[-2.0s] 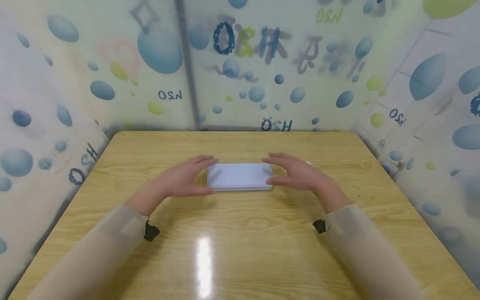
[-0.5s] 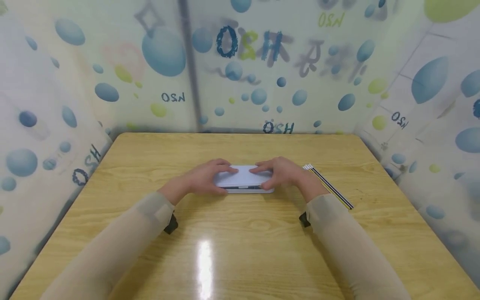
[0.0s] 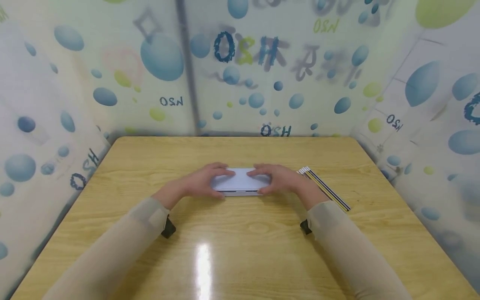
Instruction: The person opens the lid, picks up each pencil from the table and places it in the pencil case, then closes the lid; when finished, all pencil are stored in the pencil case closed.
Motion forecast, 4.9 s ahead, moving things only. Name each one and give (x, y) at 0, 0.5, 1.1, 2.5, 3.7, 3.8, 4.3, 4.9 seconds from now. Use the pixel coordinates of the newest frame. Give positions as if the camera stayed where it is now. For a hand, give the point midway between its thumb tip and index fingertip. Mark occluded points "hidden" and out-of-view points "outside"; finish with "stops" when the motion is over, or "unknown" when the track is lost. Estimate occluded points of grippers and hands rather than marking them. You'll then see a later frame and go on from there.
left hand: (225, 185) (215, 183) (213, 173) (209, 149) (211, 159) (211, 159) (211, 173) (211, 181)
right hand: (248, 184) (260, 178) (268, 185) (261, 186) stops

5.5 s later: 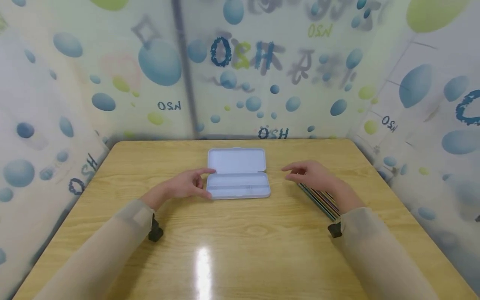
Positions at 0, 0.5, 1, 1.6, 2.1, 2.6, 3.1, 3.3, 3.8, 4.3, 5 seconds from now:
dark blue pencil: (326, 189) (326, 189) (326, 189) (329, 189) (330, 187) (330, 186) (328, 176) (323, 173) (300, 169) (275, 170) (246, 175)
right hand: (281, 175) (316, 178) (315, 180) (317, 180) (317, 179) (318, 179) (317, 172) (311, 170) (288, 168) (262, 171) (237, 176)

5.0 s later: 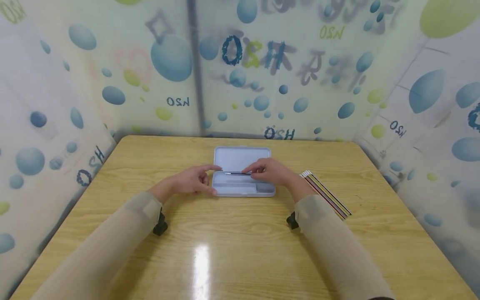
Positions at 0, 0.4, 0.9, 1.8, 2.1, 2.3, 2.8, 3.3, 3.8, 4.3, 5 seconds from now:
dark blue pencil: (253, 173) (249, 177) (246, 179) stops
right hand: (244, 175) (238, 178) (234, 178) (240, 176) (264, 171) (281, 170) (314, 176) (320, 182) stops

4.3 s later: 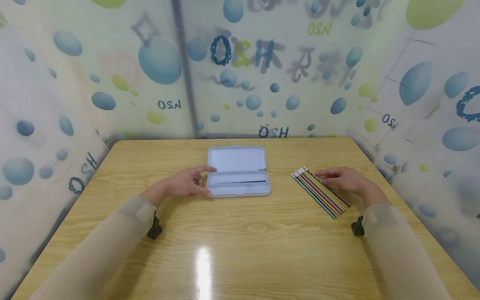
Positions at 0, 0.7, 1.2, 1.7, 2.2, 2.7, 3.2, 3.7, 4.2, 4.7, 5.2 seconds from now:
black pencil: (328, 187) (331, 184) (332, 178) (315, 168) (291, 166) (267, 169) (248, 173) (239, 177) (237, 181) stops
right hand: (315, 178) (317, 177) (319, 172) (302, 165) (277, 166) (255, 168) (238, 173) (229, 178) (226, 180) (248, 175) (298, 174)

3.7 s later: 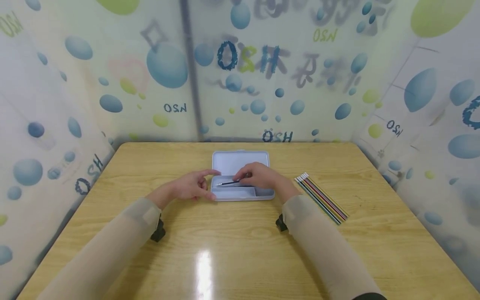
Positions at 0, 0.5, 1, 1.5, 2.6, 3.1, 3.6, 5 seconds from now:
yellow pencil: (328, 194) (328, 194) (328, 194) (328, 194) (328, 194) (332, 193) (333, 190) (308, 177)
right hand: (233, 182) (231, 184) (252, 178) (303, 178) (319, 187) (321, 185) (322, 185) (298, 176)

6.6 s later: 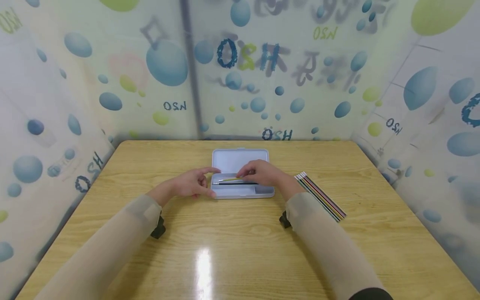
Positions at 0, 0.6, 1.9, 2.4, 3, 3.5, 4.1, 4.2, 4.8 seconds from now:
yellow pencil: hidden hidden (328, 193) (328, 193) (330, 191) (332, 190) (331, 189) (331, 187) (315, 173)
right hand: (236, 179) (232, 179) (314, 180) (316, 185) (318, 184) (318, 183) (318, 182) (318, 182) (303, 169)

